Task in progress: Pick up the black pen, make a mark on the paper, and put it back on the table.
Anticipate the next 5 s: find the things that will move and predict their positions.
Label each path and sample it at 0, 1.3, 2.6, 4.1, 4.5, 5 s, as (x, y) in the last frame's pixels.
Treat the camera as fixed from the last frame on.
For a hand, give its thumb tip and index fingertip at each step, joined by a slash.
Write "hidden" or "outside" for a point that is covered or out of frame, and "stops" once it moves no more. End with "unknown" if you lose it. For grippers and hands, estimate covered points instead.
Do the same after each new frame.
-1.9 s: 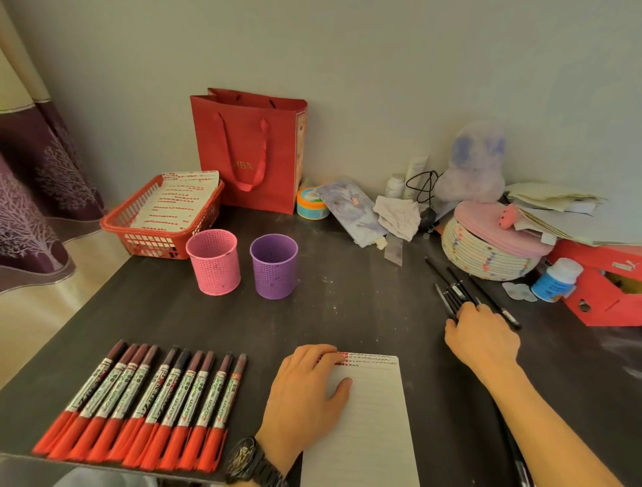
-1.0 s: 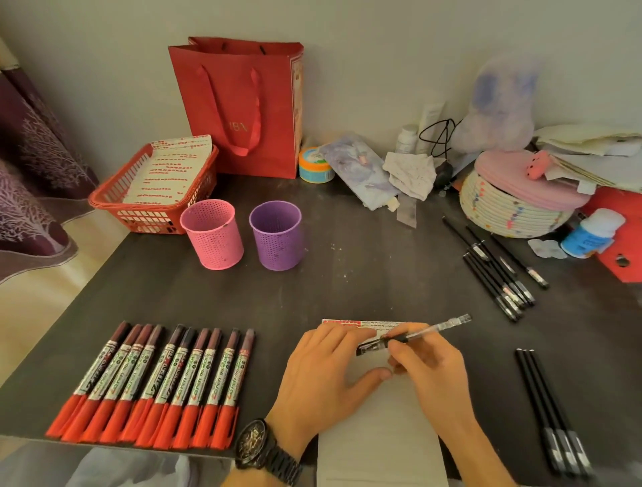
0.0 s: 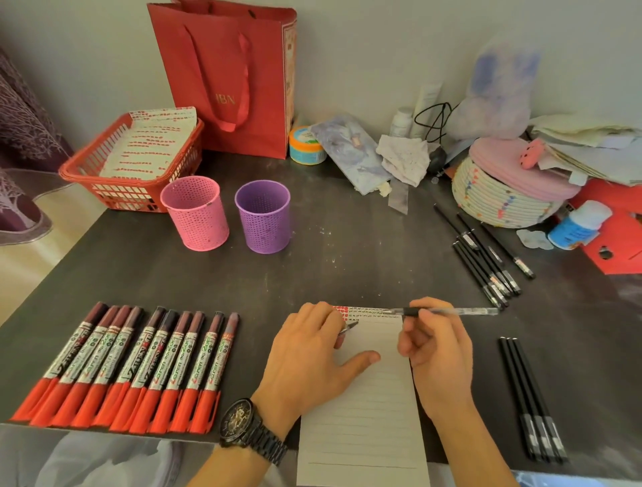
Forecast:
clear-barrel gel pen: (441, 311) (402, 297) (407, 296) (400, 325) (401, 325) (560, 331)
left hand: (378, 346)/(335, 343) (367, 346)/(335, 334) (366, 345)/(334, 335) (349, 332)/(347, 318) (354, 335)/(354, 323) (349, 337)/(348, 311)
right hand: (416, 313)/(409, 308) (372, 292)/(379, 310) (378, 291)/(384, 311) (384, 317)/(376, 320) (363, 325)/(363, 320) (526, 333)/(516, 352)

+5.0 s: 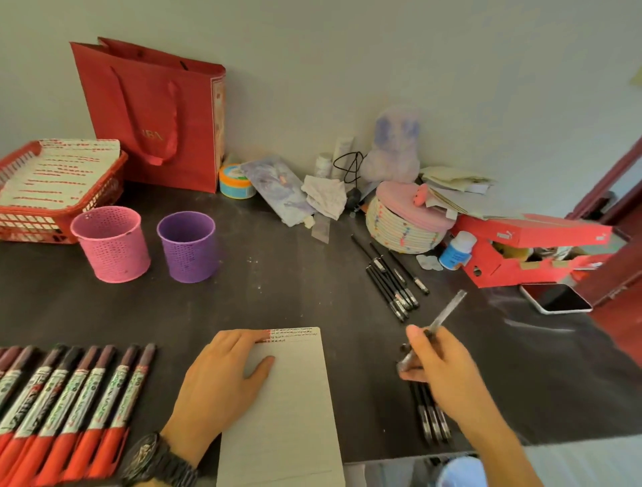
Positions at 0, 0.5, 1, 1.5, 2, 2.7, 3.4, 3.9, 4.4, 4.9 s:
clear-barrel gel pen: (433, 328) (441, 379) (442, 388) (439, 390) (438, 387) (440, 392) stops
black gel pen: (385, 295) (385, 295) (385, 295) (385, 295) (385, 295) (385, 295) (361, 297) (311, 349) (307, 357) (345, 330)
left hand: (271, 356)/(270, 332) (271, 355)/(267, 332) (269, 354)/(266, 331) (269, 354)/(265, 332) (270, 354)/(267, 330) (270, 351)/(266, 320) (267, 356)/(268, 336) (294, 366)/(286, 348) (290, 362)/(251, 390) (287, 355)/(256, 367)
right hand: (410, 332)/(408, 352) (431, 381)/(435, 373) (438, 391)/(446, 397) (434, 384)/(440, 389) (433, 374)/(437, 380) (377, 299)/(387, 295) (361, 295)/(359, 306) (303, 354)/(301, 343) (292, 353)/(286, 362) (342, 323)/(333, 333)

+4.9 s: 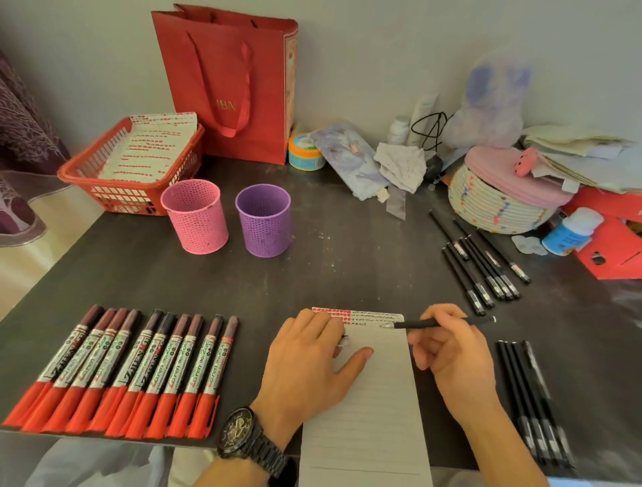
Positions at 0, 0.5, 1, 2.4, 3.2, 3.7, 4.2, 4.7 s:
black gel pen: (437, 322) (413, 300) (412, 302) (420, 300) (430, 327) (424, 333) (407, 334) (403, 330)
left hand: (369, 343)/(336, 351) (361, 343)/(344, 312) (360, 344)/(341, 314) (361, 344)/(343, 311) (349, 326)/(348, 319) (352, 330)/(353, 316) (357, 337)/(358, 323) (354, 342)/(362, 324)
right hand: (432, 314)/(422, 324) (381, 288)/(389, 309) (385, 295)/(392, 314) (391, 292)/(398, 311) (409, 317)/(403, 322) (401, 323)/(397, 324) (381, 328)/(379, 327) (365, 328)/(364, 320)

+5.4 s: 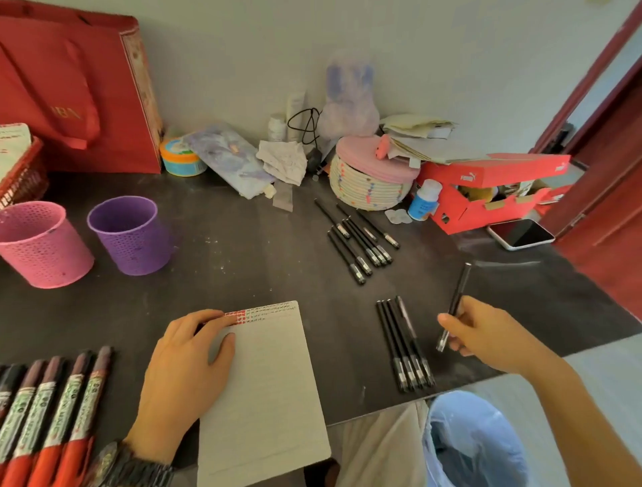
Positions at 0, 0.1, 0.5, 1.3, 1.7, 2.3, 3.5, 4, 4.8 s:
black gel pen: (454, 306) (443, 323) (428, 342) stops
black gel pen: (346, 257) (346, 257) (346, 257) (346, 257) (343, 256) (284, 293) (315, 289) (311, 285) (305, 286)
left hand: (230, 337)/(231, 318) (230, 337)/(231, 318) (230, 336)/(231, 319) (231, 338)/(235, 321) (230, 332)/(235, 314) (239, 329)/(238, 313) (250, 341)/(234, 317) (260, 345)/(235, 320) (261, 345)/(234, 318)
right hand: (436, 318)/(450, 330) (430, 330)/(445, 336) (422, 344)/(429, 341) (380, 282)/(384, 281) (340, 262)/(347, 251) (271, 310)/(266, 303) (299, 289)/(293, 289) (276, 274)/(285, 294) (278, 286)/(287, 304)

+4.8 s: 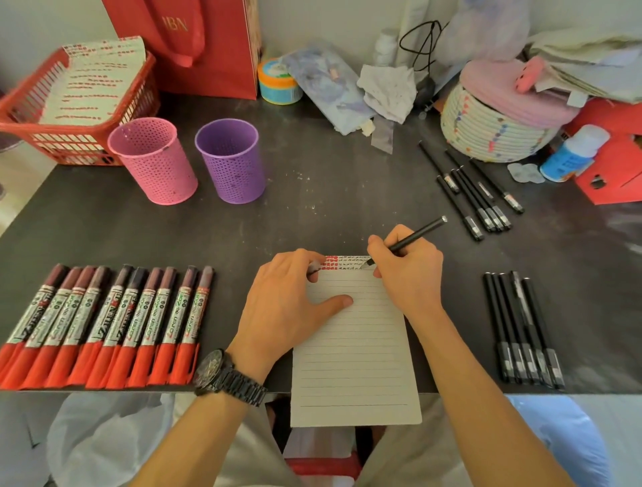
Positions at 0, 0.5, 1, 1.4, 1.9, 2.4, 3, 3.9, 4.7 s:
black gel pen: (405, 242) (405, 243) (405, 242) (425, 240) (419, 260) (409, 262) (389, 268) (385, 269) (587, 272)
left hand: (351, 296)/(325, 263) (350, 296)/(326, 264) (351, 297)/(326, 263) (352, 297)/(327, 267) (317, 265)/(318, 280) (329, 274)/(331, 259) (332, 280)/(335, 264) (335, 284)/(337, 268) (323, 287)/(324, 266)
right hand: (373, 237)/(382, 258) (375, 237)/(383, 257) (377, 238)/(384, 257) (394, 217)/(396, 246) (400, 250)/(395, 257) (399, 257)/(388, 258) (381, 260)/(372, 262) (360, 266)/(351, 262) (553, 285)/(550, 278)

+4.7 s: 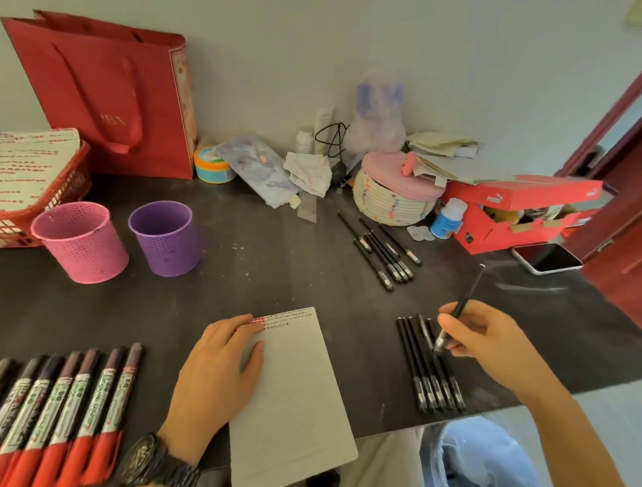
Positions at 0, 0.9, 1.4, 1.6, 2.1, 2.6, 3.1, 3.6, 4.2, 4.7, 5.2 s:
black gel pen: (459, 308) (455, 359) stops
black gel pen: (373, 265) (373, 265) (373, 265) (373, 265) (352, 262) (310, 324) (304, 332) (345, 297) (333, 301) stops
left hand: (258, 349)/(259, 328) (258, 344)/(258, 327) (261, 345)/(261, 326) (264, 347)/(262, 326) (267, 345)/(262, 315) (282, 344)/(271, 325) (282, 342)/(249, 369) (279, 347)/(262, 321) (276, 343)/(260, 317) stops
right hand: (442, 322)/(439, 316) (457, 365)/(452, 353) (411, 307)/(421, 299) (378, 278)/(387, 266) (352, 270)/(354, 260) (289, 328)/(283, 327) (284, 330)/(274, 337) (314, 282)/(313, 299) (304, 293)/(310, 313) stops

